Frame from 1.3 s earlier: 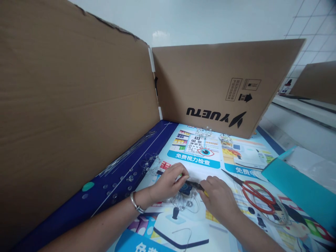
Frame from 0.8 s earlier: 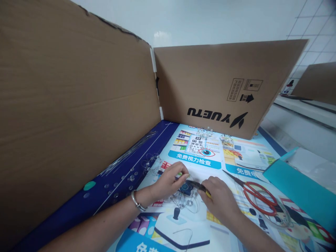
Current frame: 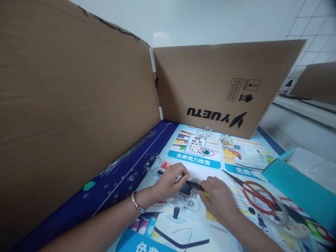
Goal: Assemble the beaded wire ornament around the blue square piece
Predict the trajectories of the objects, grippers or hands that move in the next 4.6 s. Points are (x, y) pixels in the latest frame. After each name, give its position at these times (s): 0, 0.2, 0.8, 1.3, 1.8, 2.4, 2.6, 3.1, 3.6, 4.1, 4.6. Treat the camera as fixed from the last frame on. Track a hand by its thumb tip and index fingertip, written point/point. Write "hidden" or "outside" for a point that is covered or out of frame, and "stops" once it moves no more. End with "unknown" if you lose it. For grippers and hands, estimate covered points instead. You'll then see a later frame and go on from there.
yellow-handled pliers: (198, 186) (198, 186) (208, 193) (206, 194) (203, 188) (203, 187) (203, 187) (203, 191) (202, 190) (202, 187) (200, 187)
left hand: (187, 176)/(186, 179) (187, 176)/(186, 179) (185, 174)/(185, 177) (186, 175)/(186, 178) (186, 177)/(186, 180) (187, 178)/(186, 181) (186, 173)/(185, 178) (188, 176)/(188, 180) (190, 183)/(189, 188) (187, 173)/(187, 177) (188, 174)/(188, 177)
right hand: (202, 190)/(203, 191) (202, 190)/(203, 191) (209, 195)/(212, 198) (208, 197)/(211, 200) (204, 189)/(208, 193) (205, 190)/(209, 193) (207, 190)/(211, 193) (204, 193)/(208, 196) (204, 193)/(208, 196) (206, 190)/(209, 192) (203, 190)/(205, 191)

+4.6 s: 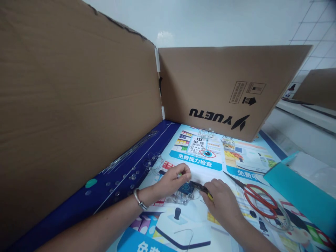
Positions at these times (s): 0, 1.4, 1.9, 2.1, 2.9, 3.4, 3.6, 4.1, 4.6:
yellow-handled pliers: (202, 188) (201, 188) (202, 188) (201, 188) (201, 188) (202, 188) (202, 188) (224, 195) (220, 201)
beaded wire ornament: (182, 194) (182, 194) (183, 194) (182, 194) (183, 195) (184, 195) (184, 195) (185, 188) (185, 188)
left hand: (191, 175)/(191, 178) (190, 176)/(191, 179) (190, 175)/(190, 178) (190, 175)/(190, 178) (190, 175)/(190, 179) (190, 174)/(190, 179) (190, 174)/(190, 178) (187, 168)/(187, 172) (187, 168)/(187, 171)
right hand: (205, 191)/(207, 193) (204, 192)/(207, 195) (205, 192)/(207, 194) (205, 192)/(207, 194) (205, 192)/(206, 193) (205, 191)/(206, 193) (206, 190)/(207, 192) (229, 197)/(232, 198) (233, 201)/(228, 204)

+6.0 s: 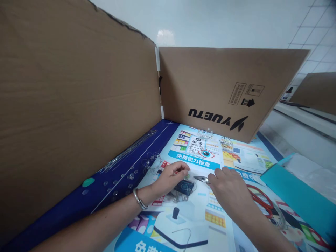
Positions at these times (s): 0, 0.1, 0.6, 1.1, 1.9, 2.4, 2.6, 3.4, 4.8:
yellow-handled pliers: (205, 180) (204, 178) (206, 175) (200, 183) (203, 179) (206, 181) (206, 181) (204, 184) (201, 186)
right hand: (213, 181)/(214, 185) (213, 180)/(213, 183) (210, 178)/(212, 179) (200, 184)/(206, 193) (201, 183)/(205, 189) (205, 184)/(207, 187) (207, 185)/(208, 187) (207, 188)/(210, 189) (212, 187)/(212, 189)

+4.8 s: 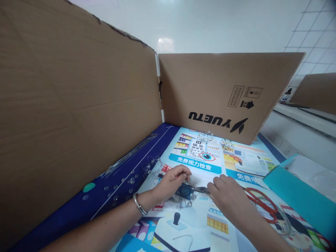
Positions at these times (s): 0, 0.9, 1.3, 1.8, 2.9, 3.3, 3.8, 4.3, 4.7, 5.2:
yellow-handled pliers: (202, 190) (203, 188) (204, 186) (209, 185) (201, 188) (201, 189) (202, 190) (206, 189) (203, 190) (203, 190)
left hand: (186, 174)/(191, 177) (186, 177)/(192, 181) (193, 183)/(195, 184) (190, 178)/(191, 182) (190, 180)/(191, 183) stops
right hand: (213, 191)/(213, 193) (213, 189)/(213, 191) (211, 190)/(213, 191) (212, 188)/(214, 189) (206, 193)/(208, 192) stops

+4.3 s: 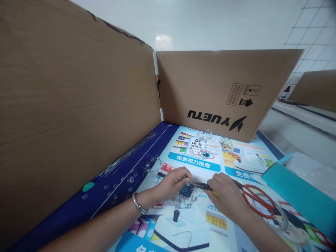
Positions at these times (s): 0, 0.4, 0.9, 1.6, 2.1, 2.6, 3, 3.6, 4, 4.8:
yellow-handled pliers: (205, 186) (202, 187) (202, 187) (202, 188) (202, 188) (208, 185) (207, 193) (205, 190) (205, 188) (201, 193)
left hand: (190, 178)/(191, 182) (190, 179)/(191, 182) (190, 179)/(191, 183) (190, 179)/(191, 183) (190, 180)/(191, 183) (187, 175)/(188, 178) (185, 172)/(187, 175) (185, 170)/(187, 173) (186, 172)/(187, 175) (184, 172)/(185, 175)
right hand: (209, 189)/(212, 190) (207, 190)/(209, 191) (207, 191)/(209, 192) (206, 192)/(208, 193) (206, 192)/(208, 192) (210, 188)/(214, 190) (208, 196)/(213, 199) (206, 192)/(212, 195) (205, 190)/(211, 193) (200, 194)/(208, 198)

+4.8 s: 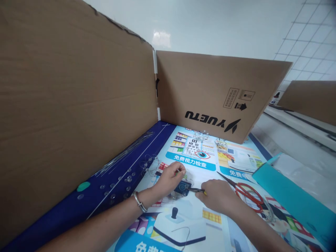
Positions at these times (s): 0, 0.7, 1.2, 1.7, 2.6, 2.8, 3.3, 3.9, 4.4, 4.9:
yellow-handled pliers: (198, 190) (202, 186) (199, 181) (198, 183) stops
beaded wire ornament: (181, 190) (183, 189) (185, 188) (185, 189) (190, 191) stops
left hand: (183, 171)/(184, 175) (183, 171)/(187, 173) (182, 173)/(189, 174) (186, 175)/(189, 177) (190, 177)/(191, 179) (189, 176)/(190, 178) (189, 176)/(189, 177) (189, 175)/(188, 177) (190, 178)/(190, 179) (191, 180)/(189, 181)
right hand: (198, 192)/(205, 195) (204, 187)/(210, 190) (201, 184)/(208, 184) (201, 186)/(206, 187) (204, 188)/(208, 188) (204, 187)/(208, 189) (209, 187)/(207, 188) stops

